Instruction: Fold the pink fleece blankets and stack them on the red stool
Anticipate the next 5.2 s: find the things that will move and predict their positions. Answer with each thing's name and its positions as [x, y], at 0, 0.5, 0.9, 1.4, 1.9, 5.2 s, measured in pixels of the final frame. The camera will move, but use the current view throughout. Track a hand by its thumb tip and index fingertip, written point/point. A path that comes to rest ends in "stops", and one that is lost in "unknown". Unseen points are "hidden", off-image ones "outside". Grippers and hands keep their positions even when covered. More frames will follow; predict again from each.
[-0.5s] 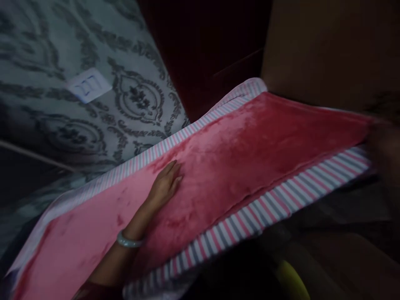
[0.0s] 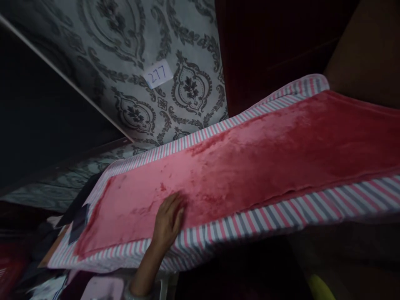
pink fleece blanket: [216, 177] [216, 177] [200, 188] [209, 188] [210, 187] [221, 171]
left hand: [180, 209]/[183, 199] [161, 167]/[164, 163] [169, 159]/[170, 159] [169, 154]/[170, 158] [170, 156]/[168, 151] [203, 238]/[208, 220]

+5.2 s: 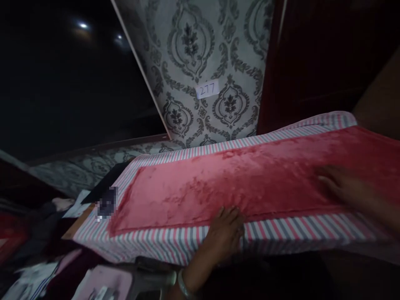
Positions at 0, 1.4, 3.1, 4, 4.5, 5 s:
pink fleece blanket: [241, 183] [241, 183] hidden [272, 174] [273, 177] [276, 181]
left hand: [242, 232]/[247, 216] [152, 228]/[154, 217] unknown
right hand: [320, 179]/[315, 157] [209, 230]/[198, 215] [224, 178]/[216, 175] [223, 163]/[221, 153] [227, 167]/[225, 157] [242, 184]/[238, 179]

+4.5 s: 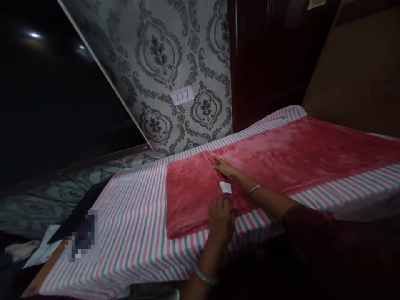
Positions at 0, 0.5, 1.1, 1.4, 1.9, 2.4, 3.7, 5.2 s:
pink fleece blanket: [253, 171] [257, 174] [254, 173] [255, 169] [248, 171] [246, 170] [250, 172] [237, 166]
left hand: [228, 208]/[230, 203] [230, 210]/[231, 200] [233, 212]/[236, 203] [211, 195]/[213, 184] [176, 195]/[172, 186] [177, 180]/[174, 172] [187, 189]/[185, 179] [174, 166]/[171, 159]
right hand: [212, 168]/[209, 159] [228, 183]/[224, 178] [222, 195]/[213, 194] [214, 179]/[208, 180] [205, 162]/[206, 154] [199, 159]/[199, 149] [202, 189]/[199, 175] [204, 207]/[194, 195]

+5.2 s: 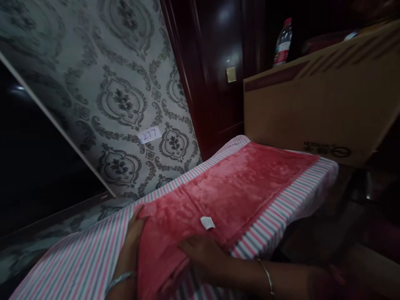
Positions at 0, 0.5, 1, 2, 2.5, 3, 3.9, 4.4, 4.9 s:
pink fleece blanket: [216, 198] [200, 215] [201, 212] [218, 200] [224, 194] [228, 182] stops
left hand: [148, 214]/[143, 206] [103, 224]/[107, 215] [137, 229]/[134, 220] unknown
right hand: [190, 263]/[176, 250] outside/[136, 280] [185, 266]/[178, 259] [274, 160]/[276, 159] [270, 157]/[271, 157] [245, 157]/[242, 150] [235, 153]/[233, 151] [233, 159]/[230, 155] [242, 152]/[243, 151]

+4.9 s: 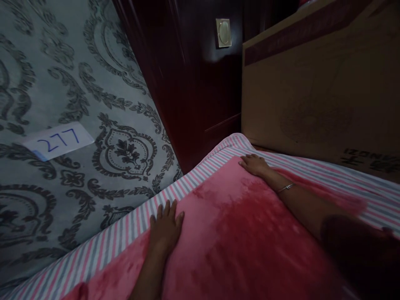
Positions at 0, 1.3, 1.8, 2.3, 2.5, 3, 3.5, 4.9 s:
pink fleece blanket: [219, 248] hidden hidden hidden outside outside outside outside
left hand: [180, 213]/[174, 202] outside/[208, 245] [130, 293]/[149, 286] [160, 281]/[140, 244] [143, 256]/[143, 250] [135, 250]/[131, 244] [114, 274]/[105, 251] [120, 275]/[116, 255]

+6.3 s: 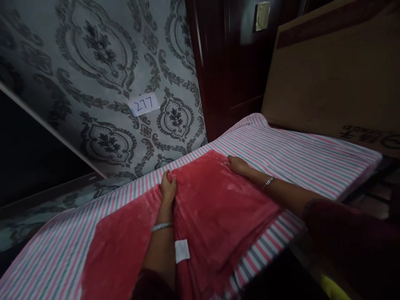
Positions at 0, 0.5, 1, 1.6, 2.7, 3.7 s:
pink fleece blanket: [184, 225] [186, 232] [184, 234] stops
left hand: [173, 177]/[169, 169] [176, 179]/[169, 169] [196, 179]/[186, 170] [198, 182]/[187, 173] [225, 242]/[221, 223] [221, 283]/[223, 271]
right hand: [224, 163]/[228, 162] [240, 173]/[243, 172] [207, 163]/[205, 153] [209, 166]/[206, 159] [233, 194]/[225, 180] [233, 210]/[232, 214]

